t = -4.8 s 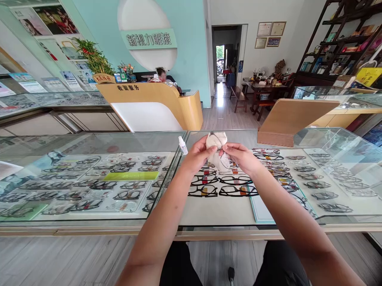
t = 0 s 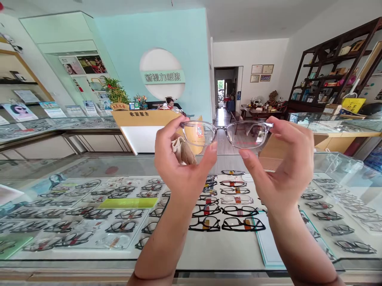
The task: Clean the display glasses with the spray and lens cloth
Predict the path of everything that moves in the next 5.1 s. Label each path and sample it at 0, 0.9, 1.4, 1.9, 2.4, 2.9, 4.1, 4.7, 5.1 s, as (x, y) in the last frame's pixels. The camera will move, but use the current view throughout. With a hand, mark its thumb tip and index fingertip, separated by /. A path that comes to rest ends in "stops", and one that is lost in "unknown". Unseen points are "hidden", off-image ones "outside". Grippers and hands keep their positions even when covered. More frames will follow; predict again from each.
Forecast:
clear-framed glasses: (226, 133) (226, 126) stops
beige lens cloth: (184, 151) (192, 140) (192, 146) (194, 148) (193, 146) (192, 140) (190, 139) (194, 145) (195, 146)
left hand: (214, 142)/(185, 117) (214, 136)/(195, 114) (220, 141)/(192, 118) (224, 142)/(197, 119) (218, 139)/(193, 117) (215, 135)/(196, 113) (216, 138)/(195, 116) (220, 139)/(193, 119) (219, 137)/(193, 117)
right hand: (242, 152)/(266, 120) (245, 142)/(254, 118) (248, 143)/(253, 118) (246, 143)/(251, 120) (246, 142)/(255, 118) (245, 142)/(257, 116) (243, 141)/(253, 117) (245, 139)/(250, 117) (258, 134)/(254, 117)

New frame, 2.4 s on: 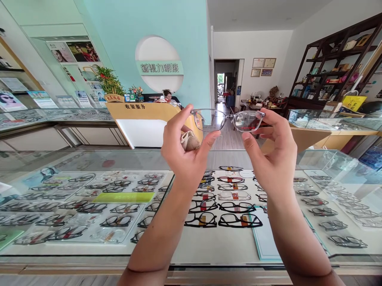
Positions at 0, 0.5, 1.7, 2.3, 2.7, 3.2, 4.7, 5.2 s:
clear-framed glasses: (228, 120) (227, 118) (226, 118) (227, 120) (227, 120) (224, 120) (227, 128) (223, 130)
beige lens cloth: (189, 141) (189, 134) (186, 133) (190, 140) (191, 140) (191, 135) (195, 144) (193, 147)
left hand: (217, 134)/(189, 108) (213, 129)/(193, 104) (214, 132)/(192, 108) (219, 133)/(190, 110) (218, 132)/(190, 108) (214, 129)/(191, 107) (226, 135)/(190, 112) (225, 139)/(188, 121)
right hand: (248, 137)/(258, 110) (246, 138)/(262, 108) (244, 136)/(257, 109) (246, 134)/(253, 109) (261, 129)/(257, 110) (262, 131)/(257, 110) (268, 124)/(254, 120) (258, 123)/(250, 128)

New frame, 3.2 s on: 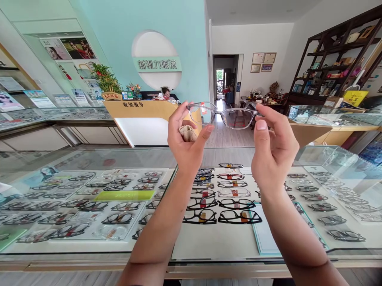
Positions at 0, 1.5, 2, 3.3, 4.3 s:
clear-framed glasses: (221, 116) (225, 124) (219, 127) (220, 127) (228, 163)
beige lens cloth: (187, 133) (191, 141) (189, 144) (216, 174) (172, 165)
left hand: (212, 126)/(187, 103) (224, 132)/(185, 108) (222, 136)/(183, 118) (223, 126)/(229, 137) (184, 113)/(188, 131)
right hand: (261, 127)/(255, 105) (267, 119)/(253, 115) (257, 119)/(248, 124) (225, 142)/(227, 135) (232, 164)/(230, 162)

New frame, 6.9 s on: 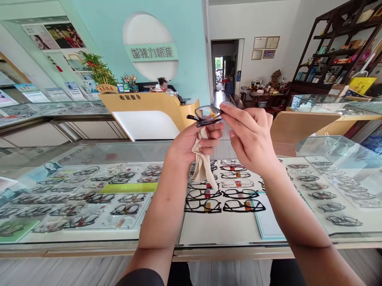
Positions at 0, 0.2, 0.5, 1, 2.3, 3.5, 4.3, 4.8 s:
dark-framed glasses with yellow tag: (210, 114) (220, 117) (228, 124) (229, 153) (232, 162) (240, 161) (249, 150) (261, 146)
beige lens cloth: (202, 161) (205, 164) (210, 166) (215, 181) (213, 186) (211, 176) (213, 178) (206, 176)
left hand: (217, 120)/(217, 129) (218, 118)/(213, 126) (225, 121)/(215, 133) (222, 155)/(218, 159) (228, 166)/(220, 170) (211, 152)/(218, 148) (220, 153)/(218, 157) (201, 148)/(194, 147)
right hand: (233, 131)/(214, 111) (236, 133)/(218, 118) (272, 161)/(264, 162) (294, 203)/(293, 206) (235, 162)/(234, 166) (241, 159)/(241, 161) (250, 151)/(249, 151) (262, 144)/(261, 145)

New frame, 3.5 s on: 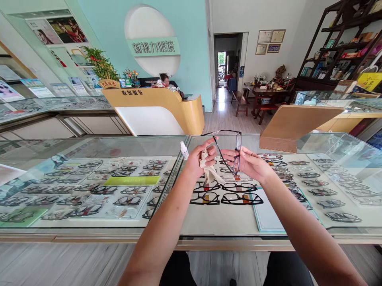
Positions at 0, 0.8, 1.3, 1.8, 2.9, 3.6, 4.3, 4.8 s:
dark-framed glasses with yellow tag: (237, 153) (246, 143) (258, 138) (254, 140) (251, 143) (232, 157) (237, 151) (237, 150)
beige lens cloth: (208, 168) (211, 171) (205, 170) (196, 167) (206, 168) (208, 169) (201, 166) (198, 164)
small white spray bottle: (184, 151) (184, 151) (184, 151) (183, 149) (198, 141) (210, 153) (218, 157) (189, 140)
left hand: (209, 145)/(216, 141) (218, 147)/(216, 150) (200, 142)/(193, 141) (191, 140)/(187, 143) (199, 133)/(202, 142) (208, 141)/(212, 160) (221, 151)/(215, 165) (196, 137)/(194, 143)
right hand: (239, 152)/(239, 155) (248, 144)/(247, 145) (261, 138)/(259, 139) (256, 142)/(256, 140) (252, 145)/(253, 143) (233, 159)/(235, 162) (238, 152)/(239, 154) (239, 150)/(241, 153)

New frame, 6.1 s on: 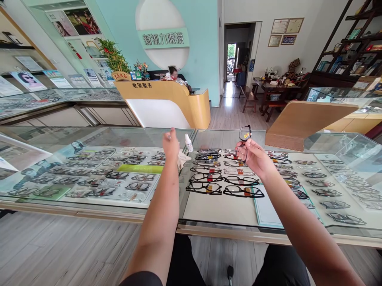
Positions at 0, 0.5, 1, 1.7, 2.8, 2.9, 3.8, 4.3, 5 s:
dark-framed glasses with yellow tag: (244, 144) (240, 146) (237, 147) (248, 141) (253, 139) (251, 139) (243, 142) (239, 144) (236, 147)
beige lens cloth: (182, 159) (215, 159) (221, 158) (230, 154) (230, 154) (231, 157) (234, 167) (237, 162) (233, 161)
left hand: (174, 128)/(175, 134) (212, 143)/(207, 131) (225, 145)/(214, 136) (229, 144)/(232, 140) (227, 142)/(224, 153) (230, 144)/(225, 156) (238, 152)/(235, 158) (244, 159)/(243, 160) (238, 153)/(237, 154)
right hand: (246, 143)/(246, 145) (242, 146)/(244, 150) (240, 146)/(241, 149) (251, 140)/(251, 141) (253, 139)/(255, 142) (249, 141)/(251, 144) (242, 144)/(244, 147) (243, 145)/(244, 149) (238, 149)/(239, 152)

